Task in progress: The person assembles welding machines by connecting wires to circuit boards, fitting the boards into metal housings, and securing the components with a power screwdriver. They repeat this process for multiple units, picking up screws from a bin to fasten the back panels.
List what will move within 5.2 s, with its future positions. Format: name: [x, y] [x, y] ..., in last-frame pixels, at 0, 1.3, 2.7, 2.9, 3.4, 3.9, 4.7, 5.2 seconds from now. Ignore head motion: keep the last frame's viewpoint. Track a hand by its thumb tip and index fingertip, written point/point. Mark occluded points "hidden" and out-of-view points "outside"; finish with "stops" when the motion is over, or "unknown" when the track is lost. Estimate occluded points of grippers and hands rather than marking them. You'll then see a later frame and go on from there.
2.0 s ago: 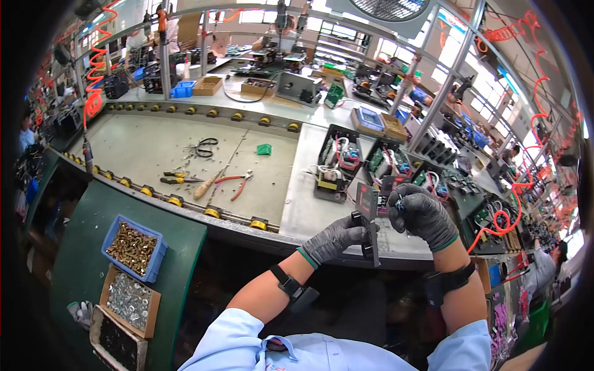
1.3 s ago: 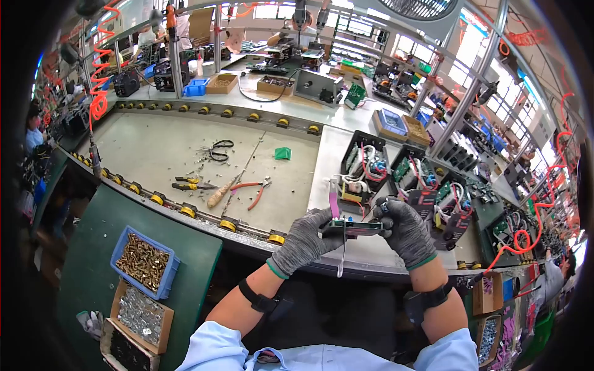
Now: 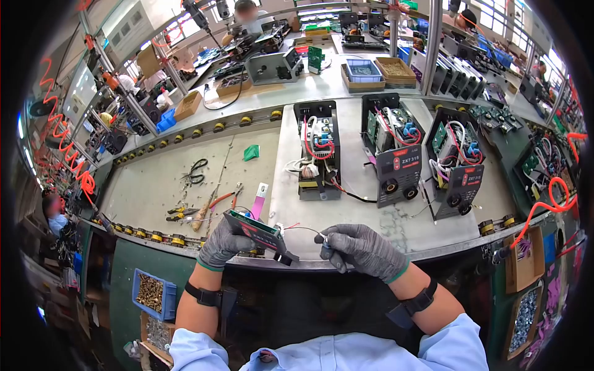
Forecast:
gray welder front panel with circuit board: [260, 236] [262, 242] [293, 211] [298, 199] [303, 203] [280, 192] [279, 191] [283, 186]
left hand: [258, 246]/[260, 230] [259, 253]/[261, 238] [283, 225]/[281, 205] [287, 208]/[290, 187] [293, 212]/[299, 189] [273, 203]/[272, 184] [270, 199]/[272, 185] [268, 174]/[281, 174]
right hand: [332, 238]/[320, 243] [323, 221]/[311, 220] [323, 213]/[317, 204] [330, 188]/[329, 180] [329, 194]/[328, 186] [325, 191]/[321, 191] [321, 195]/[317, 194] [314, 197]/[313, 198]

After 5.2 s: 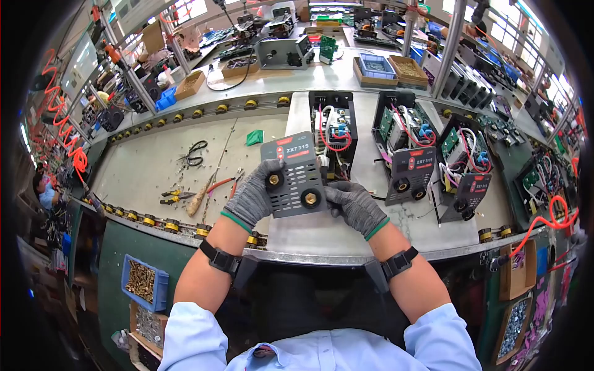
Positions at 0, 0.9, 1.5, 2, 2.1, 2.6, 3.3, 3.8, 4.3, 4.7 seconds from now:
gray welder front panel with circuit board: [294, 175] [306, 172] [303, 172] [304, 172] [307, 172] [306, 172] [305, 174] [308, 180] [310, 180] [313, 173]
left hand: [281, 162]/[292, 163] [295, 160]/[302, 166] [293, 160]/[302, 165] [296, 158]/[302, 166] [297, 160]/[304, 167] [295, 159]/[303, 165] [298, 158]/[307, 164] [305, 185]/[305, 175] [305, 187]/[306, 186] [307, 193]/[315, 183]
right hand: [325, 189]/[322, 191] [331, 181]/[323, 188] [337, 184]/[324, 187] [335, 177]/[324, 186] [338, 183]/[326, 186] [338, 191]/[324, 192] [338, 185]/[330, 188] [360, 240]/[365, 225] [362, 259]/[364, 242] [339, 160]/[336, 141]

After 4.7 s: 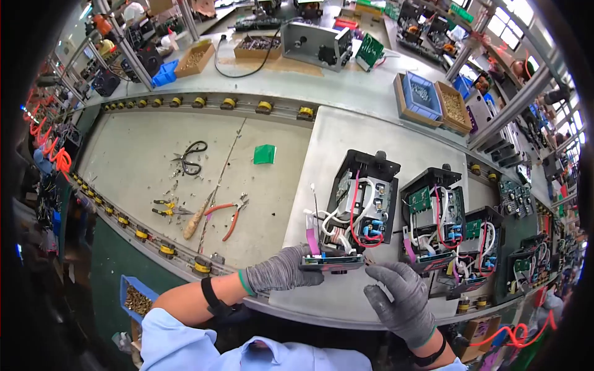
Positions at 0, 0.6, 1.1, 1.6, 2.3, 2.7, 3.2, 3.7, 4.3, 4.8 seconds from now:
gray welder front panel with circuit board: [332, 263] [325, 260] [255, 240] [224, 230] [219, 228] [225, 230] [217, 235] [234, 238] stops
open black welder chassis: [362, 206] [353, 207] [281, 188] [244, 176] [244, 176] [257, 173] [241, 179] [247, 184] stops
pneumatic driver with orange coiled hose: hidden hidden outside outside outside [308, 123] [287, 176] [322, 144] [308, 153] [312, 172]
left hand: [323, 288]/[331, 266] [311, 274]/[321, 248] [246, 258]/[243, 236] [215, 213]/[231, 227] [209, 220]/[217, 231] [258, 170]/[248, 173] [240, 173]/[232, 178] [213, 224]/[229, 245] [200, 213]/[231, 237] [194, 217]/[231, 237]
right hand: [367, 291]/[371, 270] [382, 193]/[385, 199] [302, 175]/[313, 191] outside outside [254, 94]/[272, 101] [249, 153]/[257, 162] [299, 95]/[305, 105] [288, 124]/[297, 129] [297, 149]/[304, 152]

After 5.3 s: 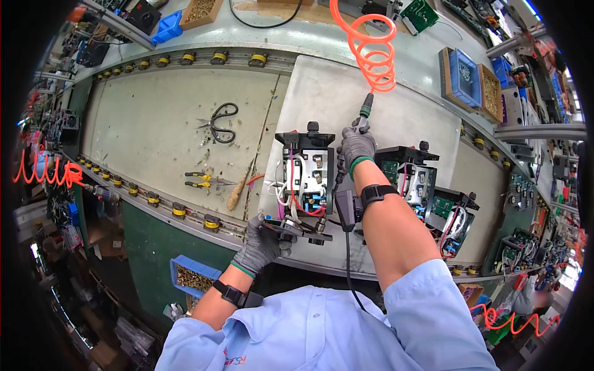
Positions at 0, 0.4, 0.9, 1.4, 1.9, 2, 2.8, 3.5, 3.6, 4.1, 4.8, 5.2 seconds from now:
open black welder with front panel: [408, 181] [408, 181] [408, 181] [403, 195] [382, 190] [394, 197] [383, 189] [382, 191] [383, 190] [381, 192] stops
open black welder with front panel: [451, 221] [451, 221] [451, 221] [451, 221] [451, 221] [451, 221] [451, 221] [451, 221] [451, 221] [451, 221] [451, 221] [446, 233]
pneumatic driver with orange coiled hose: [353, 146] [354, 146] [437, 124] [446, 207] [426, 195] [439, 192] [429, 155] [419, 160] [417, 159] [416, 160] [518, 183] [488, 227]
left hand: [259, 214]/[291, 219] [258, 215]/[291, 220] [264, 224]/[264, 224] [419, 197]/[402, 188] [396, 189]/[376, 185] [399, 206]/[378, 200] [360, 227]/[363, 232] [349, 222]/[366, 229] [351, 222]/[367, 228] [345, 224]/[365, 230] [387, 266]/[378, 262] [430, 253]/[416, 255]
right hand: [346, 131]/[350, 133] [346, 132]/[352, 131] [424, 96]/[428, 99] [443, 192]/[440, 192] [422, 184]/[417, 184] [435, 177]/[431, 177] [427, 139]/[429, 136] [414, 147]/[417, 148] [413, 148]/[416, 148] [411, 149]/[413, 151] [523, 168]/[520, 165] [496, 211]/[494, 211]

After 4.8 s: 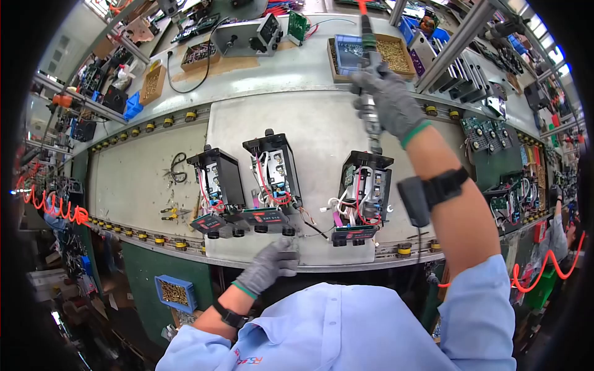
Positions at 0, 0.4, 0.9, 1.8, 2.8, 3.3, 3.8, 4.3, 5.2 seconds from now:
pneumatic driver with orange coiled hose: [369, 97] [426, 177] [401, 191] [410, 216] [389, 189] [385, 192] [393, 193] [416, 178] [113, 22]
left hand: [283, 239]/[290, 243] [347, 223]/[349, 234] [328, 222]/[342, 240] [328, 221]/[346, 239] [318, 222]/[342, 239] [321, 220]/[341, 239] [319, 218]/[344, 238] [352, 251]/[344, 231] [121, 247]/[127, 238]
right hand: [353, 79]/[360, 81] [425, 155]/[428, 158] [405, 173]/[406, 178] [426, 201]/[426, 203] [388, 175]/[390, 179] [383, 176]/[385, 179] [390, 181]/[393, 180] [416, 152]/[405, 147] [94, 24]/[103, 15]

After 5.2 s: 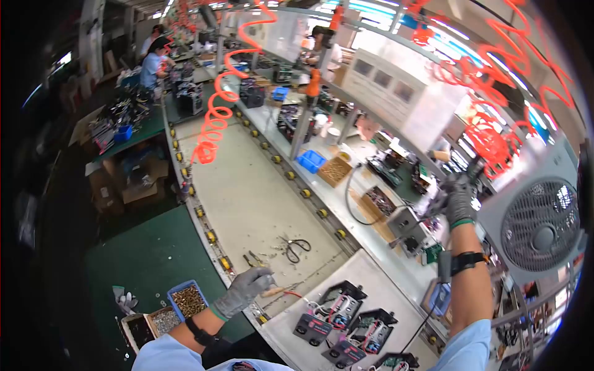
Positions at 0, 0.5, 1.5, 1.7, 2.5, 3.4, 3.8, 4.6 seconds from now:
open black welder with front panel: [397, 364] [397, 364] outside outside outside [389, 370] outside outside
pneumatic driver with orange coiled hose: [448, 193] [432, 171] [438, 189] [438, 189] [438, 189] [438, 189] hidden hidden
left hand: [269, 280]/[271, 275] [237, 296]/[240, 297] outside outside outside outside outside outside
right hand: [449, 174]/[452, 175] [421, 165]/[429, 158] outside outside outside outside outside outside

